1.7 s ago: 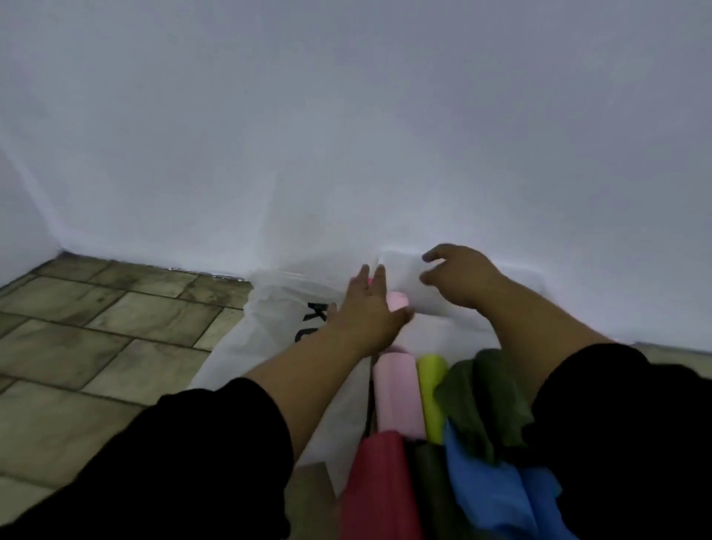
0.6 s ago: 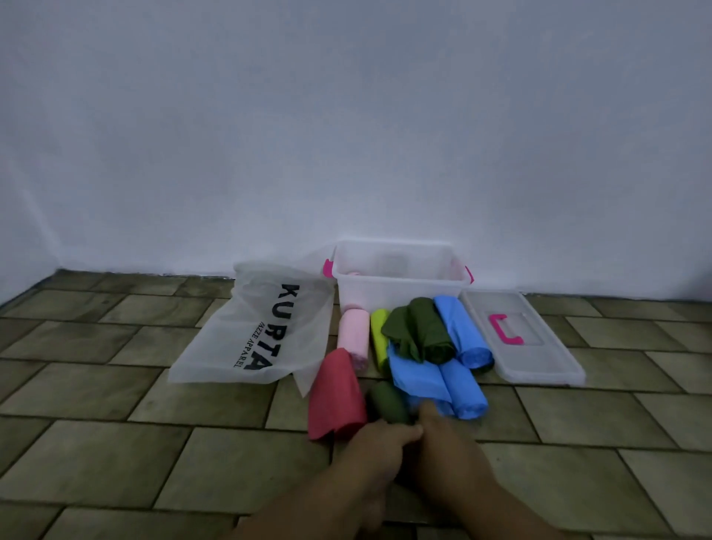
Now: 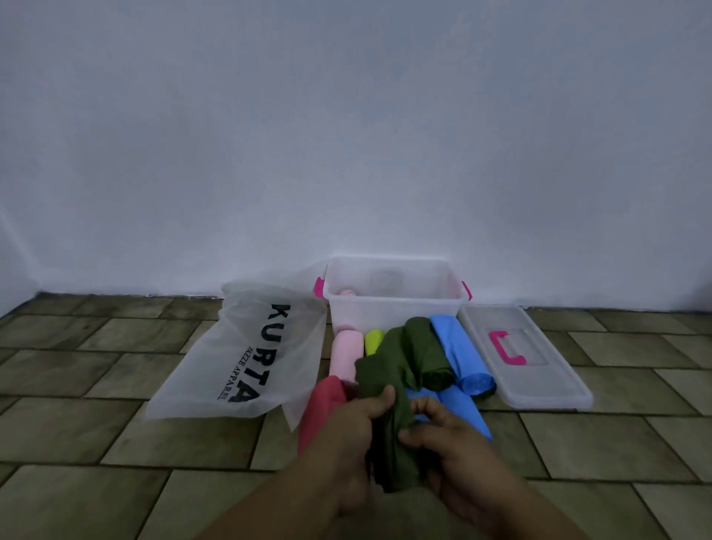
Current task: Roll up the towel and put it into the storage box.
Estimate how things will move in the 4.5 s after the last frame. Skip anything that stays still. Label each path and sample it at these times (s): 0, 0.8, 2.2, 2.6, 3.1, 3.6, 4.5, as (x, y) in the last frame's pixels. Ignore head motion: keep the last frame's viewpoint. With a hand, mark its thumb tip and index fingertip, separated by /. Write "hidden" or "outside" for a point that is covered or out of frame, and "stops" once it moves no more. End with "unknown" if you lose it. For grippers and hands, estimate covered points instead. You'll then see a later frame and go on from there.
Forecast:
dark green rolled towel: (389, 423) (366, 296) stops
red rolled towel: (323, 406) hidden (331, 404) (333, 412) (335, 483) (351, 471) (350, 449)
left hand: (406, 393)/(427, 412) (369, 299)/(334, 271) (348, 412)/(340, 403) (316, 358)/(319, 361) (365, 408)/(366, 421) (366, 428)/(361, 431) (350, 438)/(325, 419)
right hand: (398, 448)/(390, 423) (372, 301)/(372, 301) (336, 431)/(336, 423) (350, 444)/(340, 390) (356, 497)/(341, 438) (358, 472)/(342, 445) (361, 476)/(375, 472)

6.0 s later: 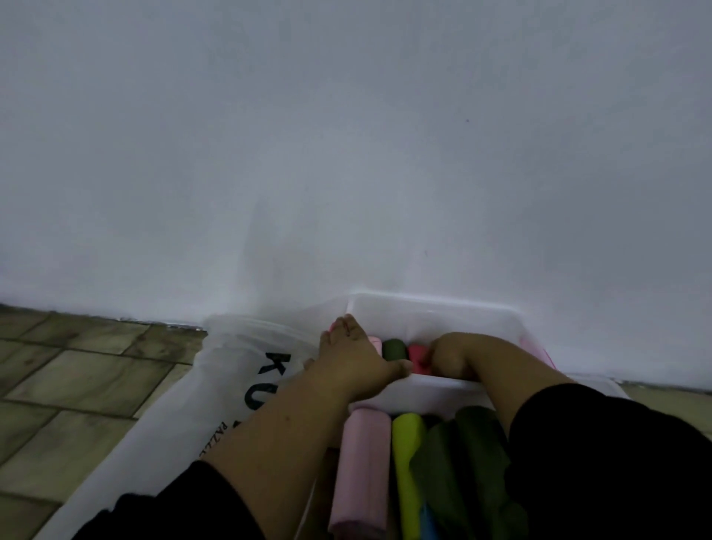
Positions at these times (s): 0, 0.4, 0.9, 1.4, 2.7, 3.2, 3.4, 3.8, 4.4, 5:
blue rolled towel: hidden hidden (561, 494) outside outside outside outside (521, 342) (447, 360) (455, 366)
left hand: (410, 363)/(343, 309) (409, 359)/(341, 309) outside outside outside outside outside (441, 359)/(378, 295) (404, 363)/(345, 316) (408, 365)/(358, 314)
right hand: (436, 369)/(435, 370) (489, 379)/(501, 380) (545, 472)/(575, 457) outside outside outside outside (504, 355)/(546, 310) (455, 375)/(466, 363) (521, 345)/(523, 346)

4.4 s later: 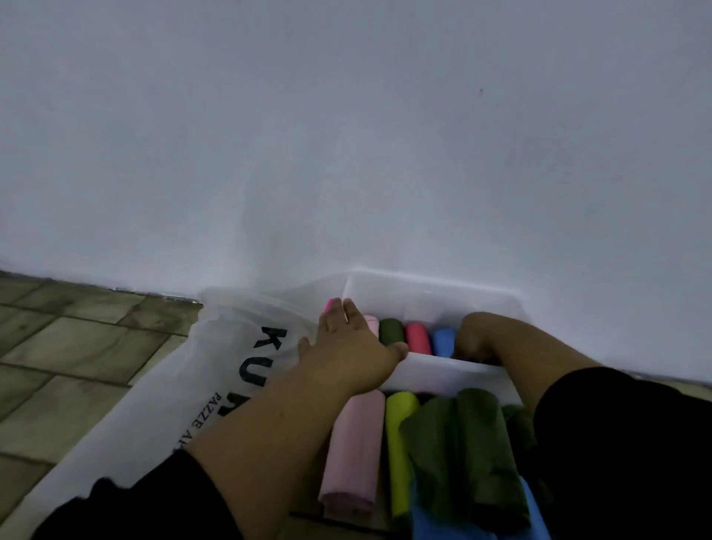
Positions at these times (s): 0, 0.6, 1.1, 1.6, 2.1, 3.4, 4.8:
dark green rolled towel: (521, 440) (521, 440) (557, 472) outside outside outside outside
left hand: (402, 341)/(343, 293) (405, 343)/(357, 290) outside outside outside outside outside
right hand: (451, 357)/(463, 345) (521, 327)/(524, 328) (566, 477)/(589, 476) outside outside outside outside

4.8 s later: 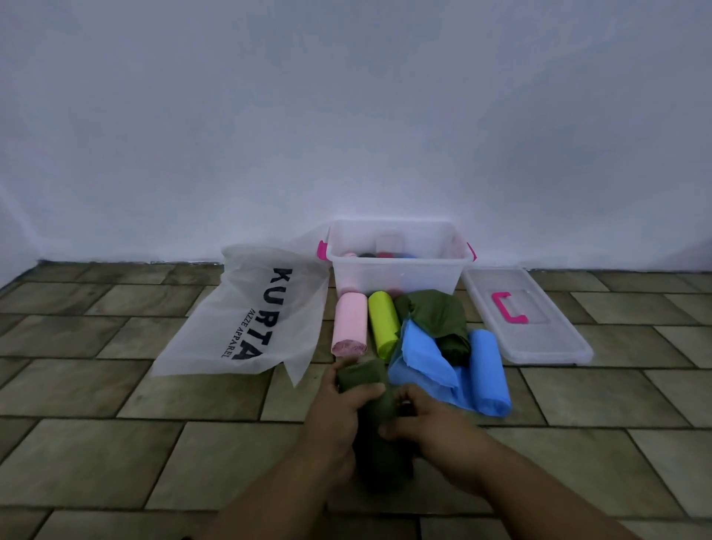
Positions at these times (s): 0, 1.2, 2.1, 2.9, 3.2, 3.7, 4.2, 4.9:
dark green rolled towel: (375, 423) (417, 256) (430, 257) stops
blue rolled towel: (467, 373) (467, 373) (474, 373) (391, 398) (375, 429) (383, 395) (377, 349) (377, 406)
left hand: (384, 392)/(366, 356) (369, 280)/(342, 234) (381, 432)/(359, 370) (388, 343)/(399, 349) (345, 331)/(332, 306) (401, 401)/(382, 374) (341, 297)/(318, 274) (370, 366)/(348, 320)
right hand: (380, 433)/(376, 407) (418, 263)/(431, 263) (466, 368)/(495, 346) (418, 447)/(401, 380) (403, 469)/(375, 423) (426, 407)/(451, 388) (412, 392)/(398, 342) (399, 446)/(389, 410)

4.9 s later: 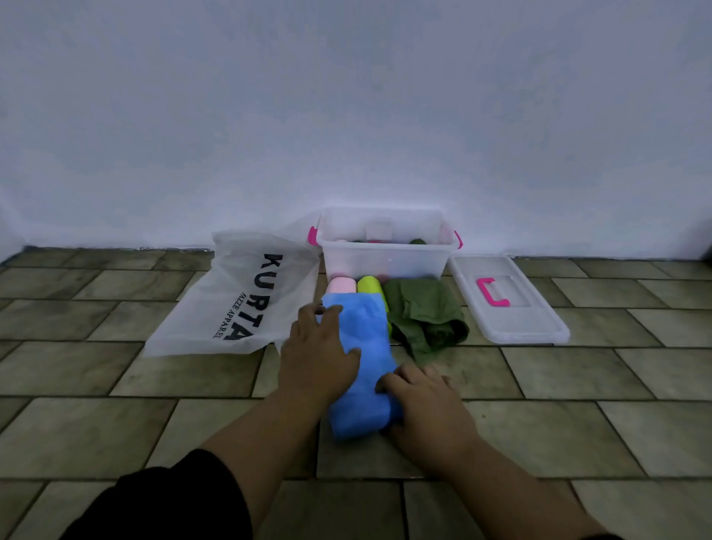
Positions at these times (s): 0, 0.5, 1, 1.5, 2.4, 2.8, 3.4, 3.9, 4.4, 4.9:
blue rolled towel: (364, 379) (355, 397) (347, 405) (353, 405) (369, 390) (372, 382) (377, 380) (362, 372) (367, 384) (414, 228)
left hand: (358, 345)/(337, 301) (369, 360)/(360, 351) (368, 346)/(357, 339) (365, 361)/(372, 330) (366, 411)/(360, 386) (366, 409)/(365, 377) (368, 394)/(362, 359) (348, 364)/(317, 350) (376, 364)/(362, 350) (356, 243)/(331, 216)
right hand: (385, 417)/(375, 384) (373, 427)/(374, 391) (346, 459)/(353, 415) (340, 450)/(347, 403) (394, 401)/(395, 376) (394, 400)/(385, 372) (385, 404)/(383, 371) (377, 387)/(381, 367) (365, 398)/(371, 364) (406, 248)/(416, 229)

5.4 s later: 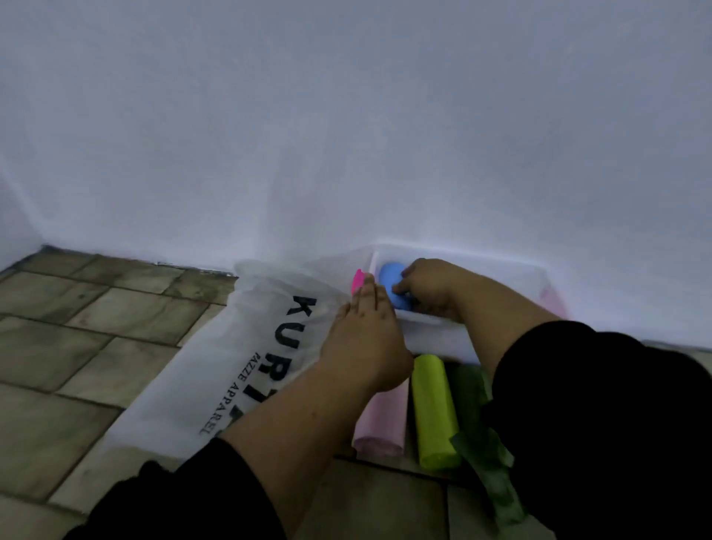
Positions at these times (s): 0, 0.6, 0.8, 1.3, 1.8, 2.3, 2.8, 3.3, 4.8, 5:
pink rolled towel: (383, 418) (383, 418) (392, 383) (401, 499) outside outside (496, 275) (427, 287) (442, 309) (442, 309)
lime yellow rolled towel: (435, 412) (435, 412) (435, 412) (435, 412) (435, 412) (435, 412) (435, 412) (435, 412) (383, 442) (399, 471)
left hand: (401, 341)/(377, 277) (400, 345)/(384, 278) (411, 414)/(400, 368) (422, 532)/(399, 458) (412, 500)/(417, 505) (454, 441)/(415, 404) (423, 307)/(372, 266) (422, 310)/(374, 267) (422, 492)/(438, 476) (413, 496)/(414, 490)
right hand: (399, 292)/(409, 288) (407, 261)/(416, 258) (450, 310)/(453, 308) (419, 531)/(408, 527) outside/(413, 533) outside/(425, 480) (481, 274)/(489, 267) (415, 302)/(427, 302) (393, 468)/(405, 426) (397, 536)/(423, 457)

